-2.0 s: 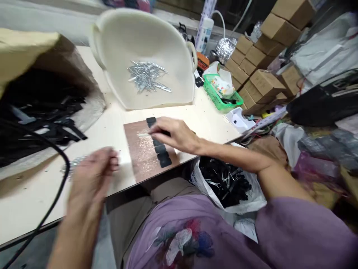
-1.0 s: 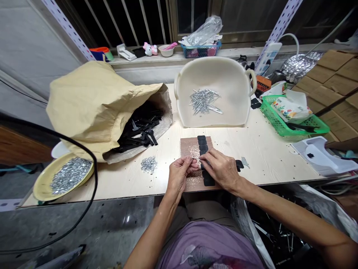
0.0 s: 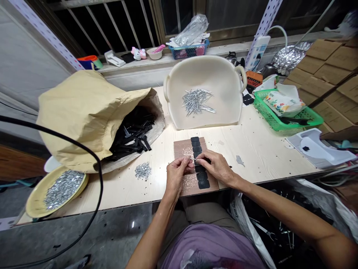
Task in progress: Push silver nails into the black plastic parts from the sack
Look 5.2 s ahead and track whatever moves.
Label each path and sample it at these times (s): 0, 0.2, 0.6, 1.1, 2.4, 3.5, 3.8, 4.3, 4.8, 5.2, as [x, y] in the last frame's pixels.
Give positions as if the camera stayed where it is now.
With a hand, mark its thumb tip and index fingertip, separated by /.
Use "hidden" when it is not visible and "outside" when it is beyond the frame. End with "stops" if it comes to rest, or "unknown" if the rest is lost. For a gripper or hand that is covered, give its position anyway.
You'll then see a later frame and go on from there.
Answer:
black plastic part with nail: [207, 160] [219, 148] [214, 138] [219, 156] hidden hidden hidden hidden hidden hidden
bunch of black plastic parts: hidden hidden hidden hidden hidden [118, 150] [113, 154] [113, 158] [140, 141] [157, 159]
left hand: [189, 158]/[190, 156] [188, 156]/[185, 149] [190, 157]/[190, 147] [189, 156]/[189, 147] [184, 162]/[187, 151] [113, 153]/[115, 149] [99, 149]/[109, 150] [116, 147]/[117, 149] [122, 137]/[125, 130] [155, 153]/[159, 140]
right hand: [200, 159]/[198, 160] [206, 148]/[205, 148] [203, 144]/[204, 145] [204, 155]/[205, 161] [210, 158]/[209, 159] [131, 147]/[133, 148] [131, 157]/[126, 147] [141, 142]/[142, 142] [141, 145]/[143, 149] [144, 153]/[150, 158]

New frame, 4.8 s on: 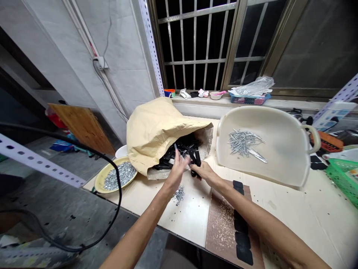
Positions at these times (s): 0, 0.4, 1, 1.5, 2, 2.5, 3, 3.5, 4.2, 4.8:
bunch of black plastic parts: [194, 164] [204, 188] [179, 169] [197, 161] [206, 165] [208, 168] [214, 168] [210, 166] [213, 166] [204, 163]
silver nail: hidden hidden hidden hidden hidden [246, 143] [227, 158] hidden hidden hidden
left hand: [187, 157]/[186, 150] [201, 180]/[209, 170] [184, 159]/[186, 159] [209, 165]/[206, 163] [217, 172]/[216, 170] [219, 175]/[217, 170] [224, 176]/[222, 172] [221, 172]/[217, 167] [216, 173]/[214, 170] [214, 167]/[210, 162]
right hand: [191, 166]/[190, 170] [199, 178]/[199, 185] [192, 157]/[194, 151] [233, 157]/[228, 157] unknown

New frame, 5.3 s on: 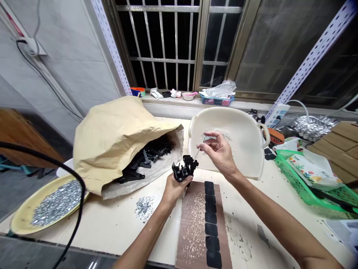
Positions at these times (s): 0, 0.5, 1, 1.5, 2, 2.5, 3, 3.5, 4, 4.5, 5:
bunch of black plastic parts: [184, 169] [187, 170] [188, 164] [178, 163] [187, 168] [189, 164] [180, 166] [182, 166] [181, 162] [179, 156] [182, 150]
silver nail: [197, 152] [185, 160] hidden hidden hidden hidden hidden hidden hidden hidden hidden
silver nail: hidden hidden hidden hidden hidden hidden hidden [192, 157] [175, 161] hidden hidden
left hand: [194, 177]/[190, 174] [195, 179]/[192, 176] [193, 173]/[189, 171] [188, 170]/[186, 167] [197, 176]/[194, 173] [198, 173]/[196, 169] [189, 172]/[187, 171] [190, 174]/[185, 172] unknown
right hand: [203, 145]/[206, 134] [189, 154]/[192, 148] [199, 148]/[196, 145] [225, 148]/[224, 151] [200, 146]/[204, 134] [204, 151]/[201, 146] [229, 152]/[225, 153] [197, 156]/[195, 156] [185, 164]/[177, 163] [181, 157]/[178, 150] [185, 150]/[185, 141]

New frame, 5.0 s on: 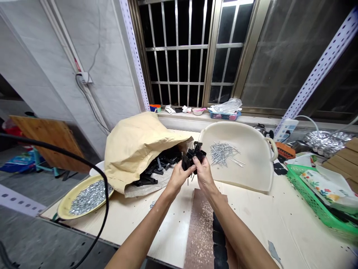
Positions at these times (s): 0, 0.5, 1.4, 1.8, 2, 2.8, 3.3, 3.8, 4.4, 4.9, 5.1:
bunch of black plastic parts: [193, 157] [188, 160] [188, 166] [189, 168] [189, 167] [182, 171] [192, 181] [188, 181] stops
black plastic part with nail: hidden hidden hidden hidden hidden hidden hidden hidden [206, 208] [202, 215] [201, 217]
left hand: [197, 167]/[194, 163] [185, 164]/[186, 163] [191, 177]/[193, 167] [193, 180]/[195, 172] [194, 177]/[191, 166] [194, 177]/[193, 171] [194, 187]/[193, 172] [213, 213]/[229, 207] [158, 224]/[160, 222] [162, 225]/[162, 229] [163, 219]/[161, 222]
right hand: [195, 157]/[195, 150] [188, 162]/[188, 157] [187, 163]/[188, 159] [190, 164]/[192, 156] [195, 162]/[190, 155] [206, 159]/[201, 151] [218, 166]/[214, 166] unknown

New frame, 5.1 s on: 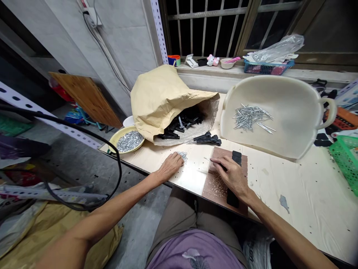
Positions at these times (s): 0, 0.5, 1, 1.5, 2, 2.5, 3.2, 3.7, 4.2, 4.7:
black plastic part with nail: [220, 165] [208, 160] [218, 160] [234, 168] [236, 169] [241, 166] [241, 170] [243, 167] [247, 166] [268, 166]
left hand: [184, 163]/[182, 165] [194, 152]/[194, 154] [204, 153]/[203, 152] [212, 154]/[212, 154] [217, 154]/[215, 156] [213, 153]/[213, 153] [221, 153]/[218, 153] [229, 156]/[224, 158] [236, 156]/[231, 158] unknown
right hand: [216, 165]/[210, 160] [206, 162]/[199, 156] [212, 160]/[207, 156] [219, 159]/[219, 160] [224, 160]/[223, 163] [226, 157]/[225, 158] [227, 159]/[225, 158] [234, 161]/[233, 167] [239, 161]/[237, 165] [252, 159]/[249, 159]

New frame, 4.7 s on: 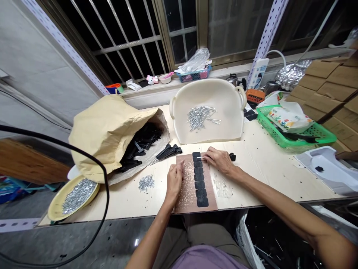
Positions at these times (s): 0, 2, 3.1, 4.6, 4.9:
black plastic part with nail: hidden hidden [159, 161] [161, 179] [166, 179]
right hand: [205, 157]/[205, 157] [218, 175]/[214, 172] [152, 168]/[149, 167] [149, 182]/[146, 180] [153, 179]/[153, 178]

